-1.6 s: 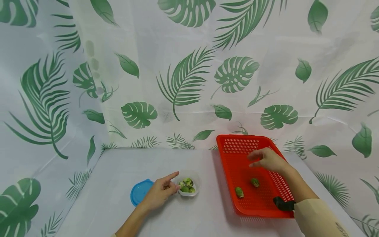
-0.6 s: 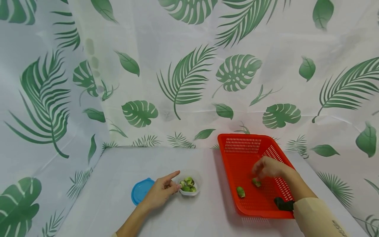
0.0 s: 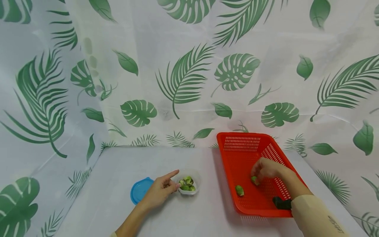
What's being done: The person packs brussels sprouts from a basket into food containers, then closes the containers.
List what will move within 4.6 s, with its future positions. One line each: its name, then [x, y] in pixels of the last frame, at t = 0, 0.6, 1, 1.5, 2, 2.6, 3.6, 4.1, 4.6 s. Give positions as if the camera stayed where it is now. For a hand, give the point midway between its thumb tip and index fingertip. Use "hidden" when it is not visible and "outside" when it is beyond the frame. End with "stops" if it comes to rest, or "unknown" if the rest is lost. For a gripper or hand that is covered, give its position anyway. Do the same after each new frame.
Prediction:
green brussels sprout: [255, 180] [254, 180] [253, 177] [252, 174] [250, 168] [248, 162] [237, 155] [230, 155] [221, 157]
right hand: [258, 178] [258, 178] [256, 176] [255, 172] [252, 166] [251, 160] [240, 154] [233, 154] [225, 156]

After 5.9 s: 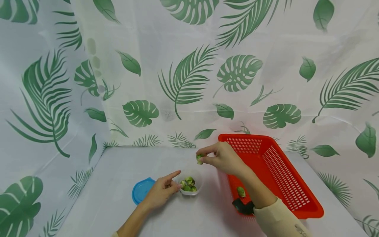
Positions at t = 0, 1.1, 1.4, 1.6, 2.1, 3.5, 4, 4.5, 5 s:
green brussels sprout: [200, 159] [189, 172] [188, 173] [187, 175] [187, 178] stops
right hand: [203, 158] [192, 172] [191, 173] [191, 175] [190, 178] [191, 178] [192, 174] [196, 168] [202, 164]

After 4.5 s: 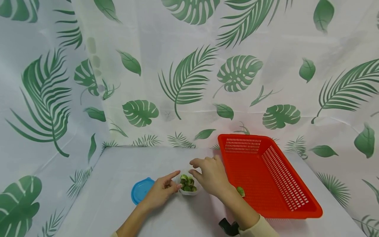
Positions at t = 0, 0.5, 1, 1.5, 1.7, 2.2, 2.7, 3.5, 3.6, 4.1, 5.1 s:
right hand: [195, 168] [202, 164] [211, 157] [225, 154] [230, 155] [240, 158] [242, 164] [244, 171] [244, 171] [246, 180] [244, 187]

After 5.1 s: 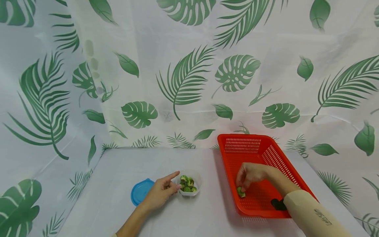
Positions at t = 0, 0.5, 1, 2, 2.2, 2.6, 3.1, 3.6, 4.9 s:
green brussels sprout: [241, 192] [240, 191] [240, 188] [238, 169] [234, 166] [231, 163] [222, 162] [212, 162] [194, 171]
right hand: [244, 187] [243, 189] [244, 187] [242, 169] [239, 166] [235, 164] [227, 161] [217, 161] [199, 171]

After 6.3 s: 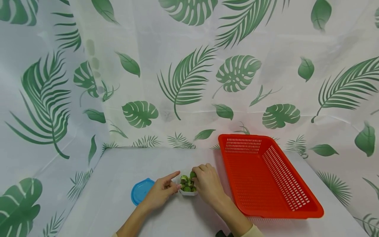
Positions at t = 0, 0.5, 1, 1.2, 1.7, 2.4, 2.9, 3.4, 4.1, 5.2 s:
left hand: [187, 177] [187, 177] [187, 177] [187, 177] [188, 177] [188, 177] [187, 177] [188, 177] [174, 166] [144, 193]
right hand: [199, 175] [198, 174] [197, 174] [197, 174] [196, 173] [198, 175] [201, 178] [202, 179] [187, 173] [158, 191]

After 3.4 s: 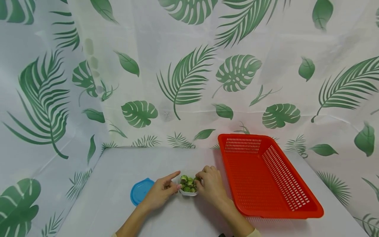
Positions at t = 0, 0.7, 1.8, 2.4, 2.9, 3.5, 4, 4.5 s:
blue plastic container lid: [143, 192] [143, 192] [143, 192] [144, 193] [144, 192] [144, 189] [148, 179] [164, 164]
left hand: [187, 177] [174, 166] [143, 193] [144, 194] [145, 191] [145, 186] [149, 174] [161, 160]
right hand: [202, 179] [187, 173] [158, 191] [156, 190] [155, 191] [156, 188] [161, 178] [178, 164]

